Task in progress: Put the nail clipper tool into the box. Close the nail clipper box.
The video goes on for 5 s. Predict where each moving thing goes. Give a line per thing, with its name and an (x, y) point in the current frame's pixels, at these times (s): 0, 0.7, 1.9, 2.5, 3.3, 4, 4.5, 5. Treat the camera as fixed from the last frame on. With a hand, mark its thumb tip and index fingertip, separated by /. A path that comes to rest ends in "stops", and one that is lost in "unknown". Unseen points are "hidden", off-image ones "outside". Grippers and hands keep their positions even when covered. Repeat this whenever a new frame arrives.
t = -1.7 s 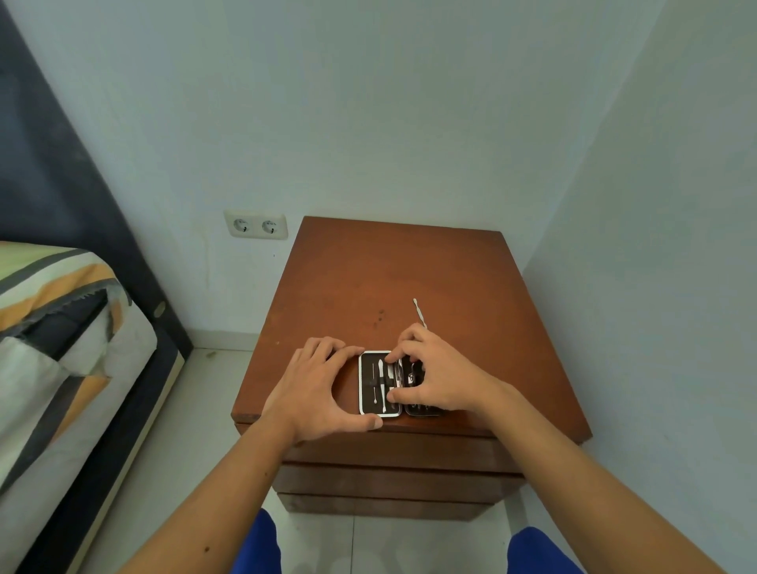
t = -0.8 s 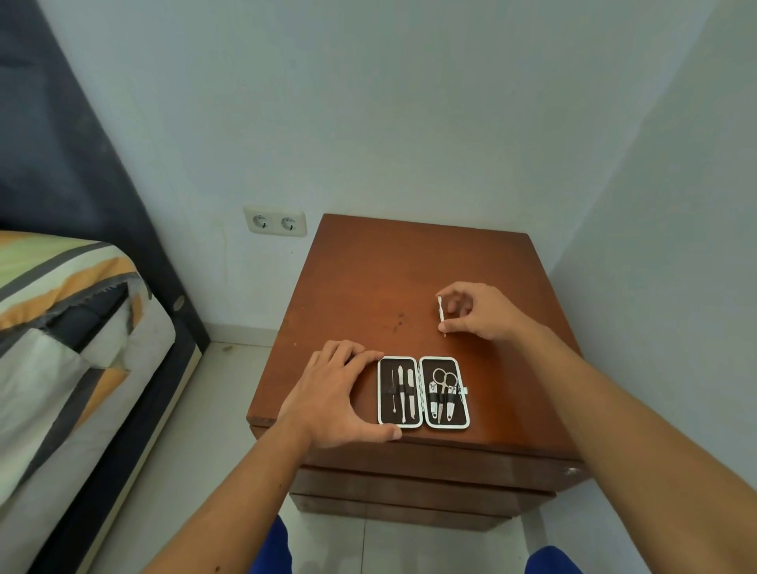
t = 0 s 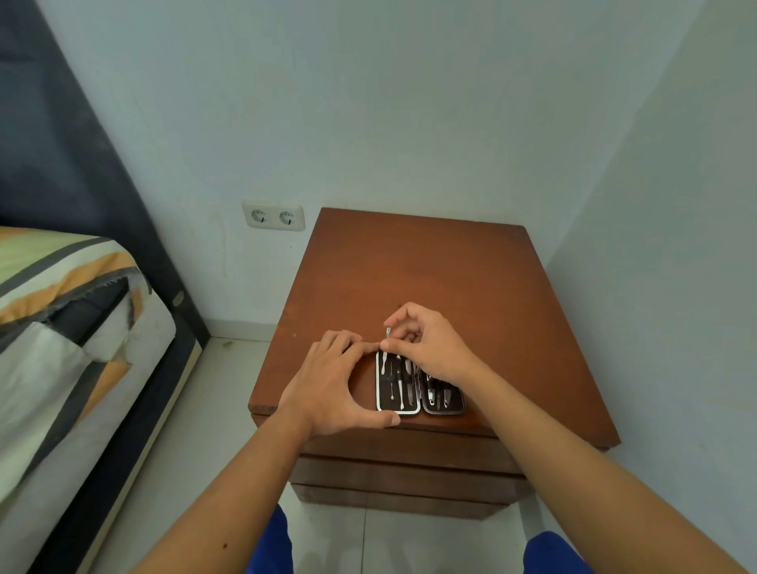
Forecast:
slim metal manicure tool: (386, 352) (384, 373) (385, 379) (404, 351) (410, 356) hidden hidden hidden
left hand: (400, 417)/(380, 345) (400, 419)/(377, 350) (400, 417)/(379, 342) (384, 370)/(384, 349) (390, 393)/(384, 344) (382, 376)/(386, 359) (382, 418)/(388, 384) (400, 396)/(390, 366)
right hand: (380, 344)/(388, 330) (382, 373)/(379, 345) (435, 360)/(426, 344) (453, 418)/(449, 374) (438, 383)/(436, 344) (449, 374)/(447, 359) (453, 424)/(444, 399) (430, 399)/(431, 372)

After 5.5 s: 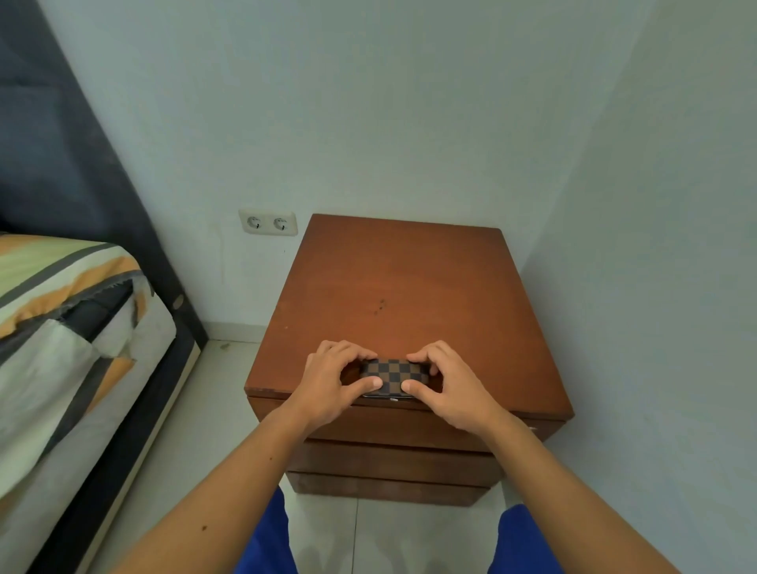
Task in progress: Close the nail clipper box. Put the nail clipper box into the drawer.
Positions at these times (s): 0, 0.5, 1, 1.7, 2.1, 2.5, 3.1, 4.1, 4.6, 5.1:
checkered nail clipper case: (394, 379) (396, 379) (395, 378) (395, 378) (395, 378) (395, 378) (395, 378) (392, 387) (394, 466) (389, 482)
brown wooden drawer: (396, 426) (396, 426) (402, 427) (405, 465) (403, 499) (402, 515) (397, 508) stops
left hand: (379, 375)/(375, 353) (375, 373)/(366, 345) (295, 379)/(262, 366) (292, 453)/(233, 426) (279, 510)/(214, 478) (269, 548)/(203, 509) (352, 441)/(324, 383) (363, 337)/(348, 304) stops
right hand: (405, 382)/(409, 361) (414, 377)/(423, 351) (518, 405)/(561, 397) (525, 474)/(589, 464) (542, 542)/(610, 523) outside/(620, 554) (465, 462)/(515, 410) (387, 411)/(399, 363) (390, 492)/(394, 435) (383, 505)/(386, 444)

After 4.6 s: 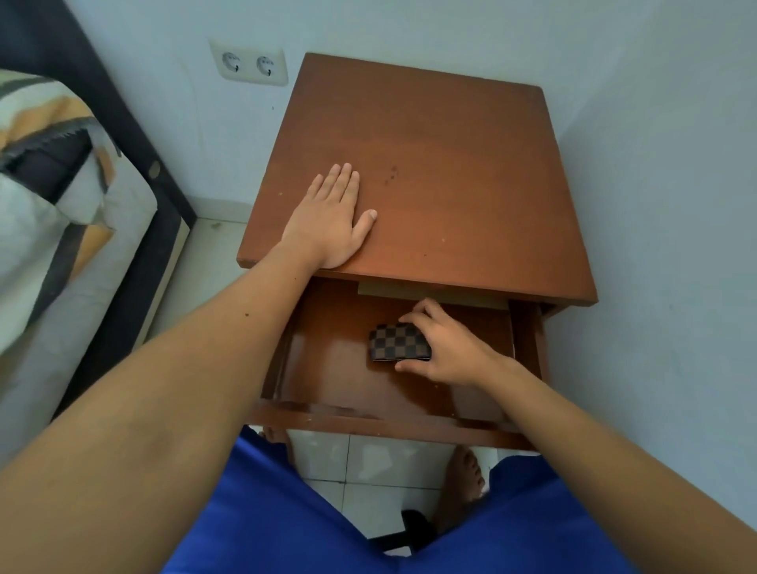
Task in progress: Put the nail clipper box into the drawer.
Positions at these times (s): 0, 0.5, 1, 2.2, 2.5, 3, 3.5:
checkered nail clipper case: (400, 343) (394, 357) (395, 361) hidden hidden hidden hidden
brown wooden drawer: (400, 379) (400, 379) (399, 384) (398, 307) stops
right hand: (395, 367)/(401, 316) (388, 377)/(392, 324) (404, 451)/(413, 333) (412, 304)/(429, 265) (427, 230)/(441, 209) (433, 210)/(462, 182) (434, 212)/(457, 185)

